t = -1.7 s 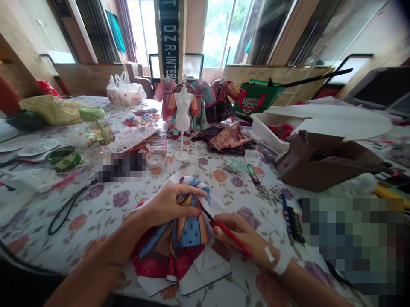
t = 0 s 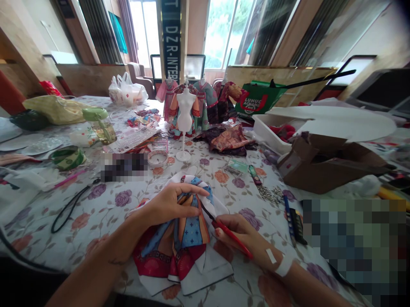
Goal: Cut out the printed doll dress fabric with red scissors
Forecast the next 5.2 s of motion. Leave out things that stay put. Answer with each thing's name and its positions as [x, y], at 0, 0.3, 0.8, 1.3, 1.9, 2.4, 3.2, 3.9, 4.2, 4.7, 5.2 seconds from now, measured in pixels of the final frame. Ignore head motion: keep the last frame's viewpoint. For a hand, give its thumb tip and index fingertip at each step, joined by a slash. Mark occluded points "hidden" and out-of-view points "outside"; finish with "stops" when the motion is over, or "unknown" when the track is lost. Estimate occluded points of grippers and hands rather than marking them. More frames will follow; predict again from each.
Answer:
printed doll dress fabric: [183, 235] [183, 235] [183, 235] [182, 236] [182, 236] [182, 235] [182, 236] [194, 220] [187, 219] stops
red-handled scissors: [225, 230] [226, 230] [226, 230] [225, 230] [225, 231] [226, 231] [226, 232] [241, 212] [226, 232] [222, 231] [223, 233]
left hand: [202, 214]/[208, 197] [203, 215]/[208, 197] [203, 217]/[209, 198] [203, 216]/[209, 198] [202, 205]/[209, 198] [201, 209]/[210, 197] [200, 209]/[209, 197] [197, 191]/[198, 168] [189, 183]/[189, 183] [195, 187]/[194, 190] [198, 190]/[203, 192]
right hand: [214, 227]/[225, 242] [213, 230]/[228, 243] [213, 229]/[229, 242] [213, 227]/[227, 243] [211, 231]/[226, 241] [212, 231]/[230, 245] [213, 230]/[226, 244] [229, 202]/[236, 222] [212, 228]/[228, 235] [209, 228]/[225, 236] [209, 228]/[220, 236]

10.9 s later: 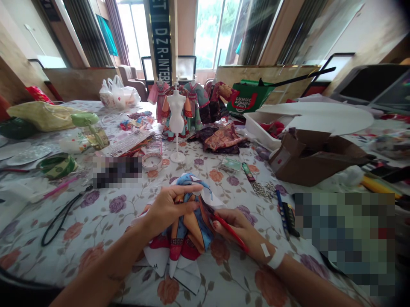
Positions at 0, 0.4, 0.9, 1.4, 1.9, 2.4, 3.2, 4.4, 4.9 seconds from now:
printed doll dress fabric: [181, 229] [181, 229] [181, 229] [181, 230] [182, 230] [181, 229] [172, 204] [191, 214] [191, 208]
red-handled scissors: [224, 224] [224, 224] [225, 225] [224, 224] [225, 223] [224, 223] [229, 216] [232, 204] [236, 198]
left hand: [199, 204]/[202, 188] [199, 204]/[201, 189] [198, 205]/[201, 189] [198, 206]/[202, 189] [199, 206]/[202, 189] [200, 207]/[202, 188] [181, 176]/[176, 158] [189, 226]/[210, 202] [150, 179]/[146, 179]
right hand: [211, 221]/[223, 233] [211, 220]/[220, 233] [211, 221]/[222, 233] [211, 220]/[220, 234] [212, 220]/[216, 233] [211, 219]/[220, 234] [216, 211]/[227, 229] [213, 212]/[224, 207] [219, 205]/[229, 203]

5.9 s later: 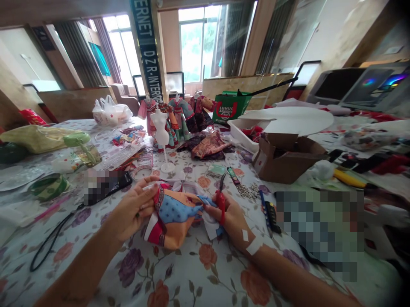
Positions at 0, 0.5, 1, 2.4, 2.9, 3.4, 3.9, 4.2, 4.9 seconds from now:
printed doll dress fabric: [178, 213] [180, 223] [179, 220] [176, 228] [183, 231] [179, 229] [183, 224] [183, 215] [178, 216]
red-handled scissors: [221, 200] [222, 199] [221, 199] [221, 202] [222, 202] [224, 197] [222, 198] [218, 198] [232, 189]
left hand: [161, 190]/[161, 183] [158, 226]/[153, 228] [159, 196]/[154, 201] [186, 218]/[187, 211] [194, 217]/[195, 212] [193, 209]/[194, 207] [198, 210]/[198, 210] [188, 200]/[189, 195] [179, 195]/[180, 190]
right hand: [204, 204]/[214, 203] [205, 201]/[214, 202] [205, 202]/[214, 202] [204, 205]/[214, 204] [205, 206]/[214, 204] [207, 200]/[215, 198] [205, 202]/[213, 199] [203, 199]/[212, 198] [218, 186]/[219, 195]

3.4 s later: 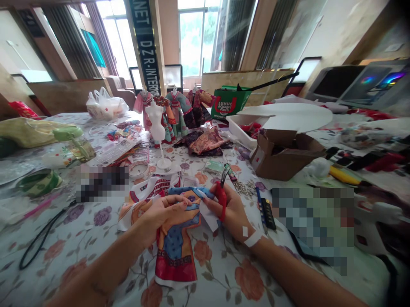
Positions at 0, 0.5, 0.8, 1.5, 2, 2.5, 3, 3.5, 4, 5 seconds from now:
printed doll dress fabric: [174, 226] [178, 221] [178, 212] [173, 213] [170, 213] [168, 215] [168, 217] stops
red-handled scissors: [220, 194] [218, 195] [214, 195] [229, 186] [207, 223] [208, 225] [207, 227] stops
left hand: [188, 206]/[190, 204] [193, 207]/[194, 207] [183, 197]/[184, 192] [175, 192]/[176, 187] [176, 197]/[178, 185] [175, 201]/[178, 186] stops
right hand: [203, 197]/[212, 195] [201, 199]/[209, 196] [199, 196]/[208, 194] [215, 182]/[216, 192] [193, 227]/[208, 236] [194, 231]/[209, 239] [194, 232]/[211, 238] [194, 235]/[211, 237] stops

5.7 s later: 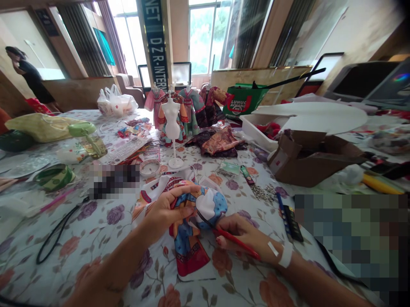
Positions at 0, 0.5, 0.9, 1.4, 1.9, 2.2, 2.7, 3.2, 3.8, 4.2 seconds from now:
left hand: [197, 210]/[199, 188] [196, 209]/[198, 188] [201, 213]/[202, 190] [201, 212]/[202, 188] [203, 214]/[202, 189] [203, 212]/[203, 188] [202, 213]/[200, 187] [203, 211]/[200, 186] [203, 211]/[199, 185] [205, 213]/[201, 187]
right hand: [215, 244]/[230, 247] [215, 242]/[231, 247] [216, 239]/[231, 244] [214, 237]/[232, 242] [215, 236]/[231, 241] [215, 234]/[231, 241] stops

